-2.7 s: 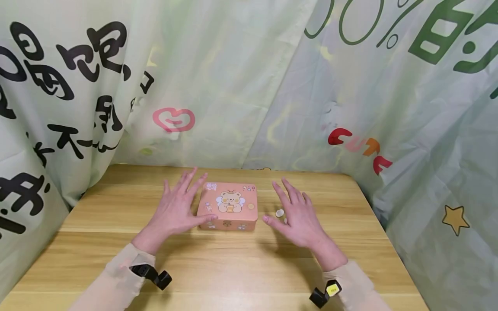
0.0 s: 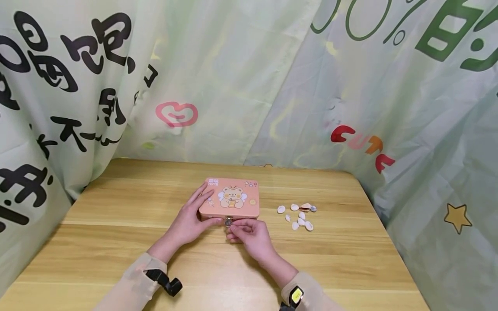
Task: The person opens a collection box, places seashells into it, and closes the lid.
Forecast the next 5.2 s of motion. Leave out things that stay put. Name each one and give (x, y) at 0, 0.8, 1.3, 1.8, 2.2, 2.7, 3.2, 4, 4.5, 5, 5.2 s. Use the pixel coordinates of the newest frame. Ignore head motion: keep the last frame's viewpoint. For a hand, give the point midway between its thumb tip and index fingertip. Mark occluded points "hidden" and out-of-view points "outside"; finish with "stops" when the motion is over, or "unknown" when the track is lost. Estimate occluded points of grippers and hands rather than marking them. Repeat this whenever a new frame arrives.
right hand: (236, 228) (234, 226) (234, 226) (234, 226) (234, 225) (235, 220) (236, 214) (256, 208) (274, 192) (264, 188) (263, 188)

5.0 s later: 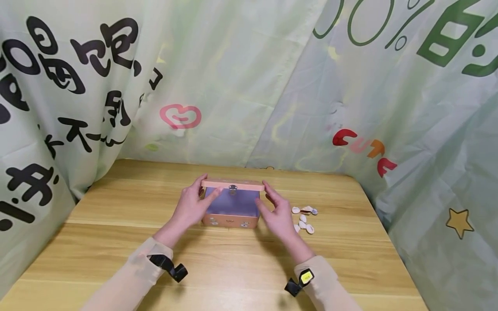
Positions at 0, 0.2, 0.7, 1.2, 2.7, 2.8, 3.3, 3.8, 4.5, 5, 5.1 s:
pink tin box with bear lid: (231, 204) (232, 204) (232, 203) (232, 200) (233, 192) stops
left hand: (219, 180) (219, 180) (218, 178) (220, 176) (223, 168) (223, 168) (222, 168) (222, 171) stops
right hand: (266, 190) (265, 190) (264, 186) (264, 181) (261, 169) (261, 169) (260, 170) (260, 172) stops

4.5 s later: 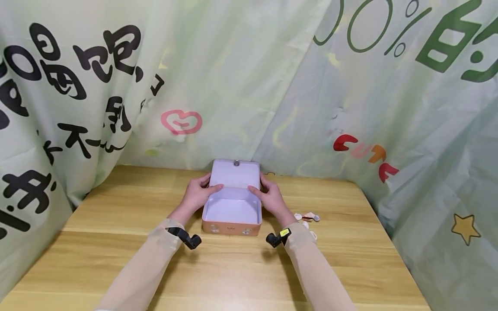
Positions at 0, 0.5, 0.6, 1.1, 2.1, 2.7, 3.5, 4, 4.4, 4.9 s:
left hand: (223, 178) (222, 179) (223, 179) (221, 177) (216, 192) (221, 206) stops
right hand: (260, 179) (260, 180) (260, 180) (260, 180) (284, 196) (301, 214) (307, 231) (305, 236) (314, 239) (315, 240)

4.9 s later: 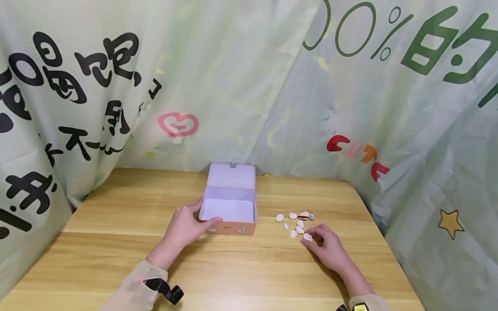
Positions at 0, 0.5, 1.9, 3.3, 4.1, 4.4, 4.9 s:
small white seashell: (307, 237) (308, 238) (287, 200) (238, 195) (229, 199) (228, 200) hidden
right hand: (309, 238) (310, 239) (289, 202) (239, 199) (230, 202) stops

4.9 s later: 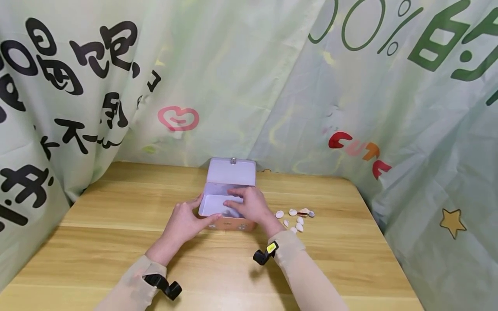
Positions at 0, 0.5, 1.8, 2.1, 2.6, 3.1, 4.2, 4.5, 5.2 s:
brown and cream pointed seashell: (303, 212) (303, 212) (303, 212) (303, 212) (305, 211) (307, 208) (272, 195) (259, 194) (240, 197)
right hand: (231, 198) (232, 197) (301, 201) (307, 208) (308, 213) (309, 211) (274, 197) (260, 196) (242, 201)

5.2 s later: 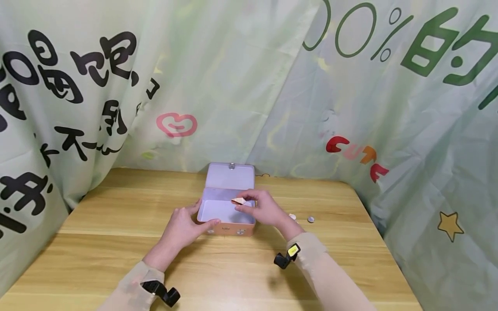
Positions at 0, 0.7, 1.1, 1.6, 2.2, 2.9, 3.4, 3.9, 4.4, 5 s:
brown and cream pointed seashell: (238, 201) (231, 199) (231, 201) (234, 211) stops
round white seashell: (278, 218) (278, 218) (278, 218) (278, 218) (278, 218) (278, 218) (279, 218) (279, 218) (280, 213) (276, 201)
right hand: (240, 205) (233, 203) (233, 206) (236, 202) (259, 196) (285, 212) (281, 221) (281, 221) (281, 216) (278, 204)

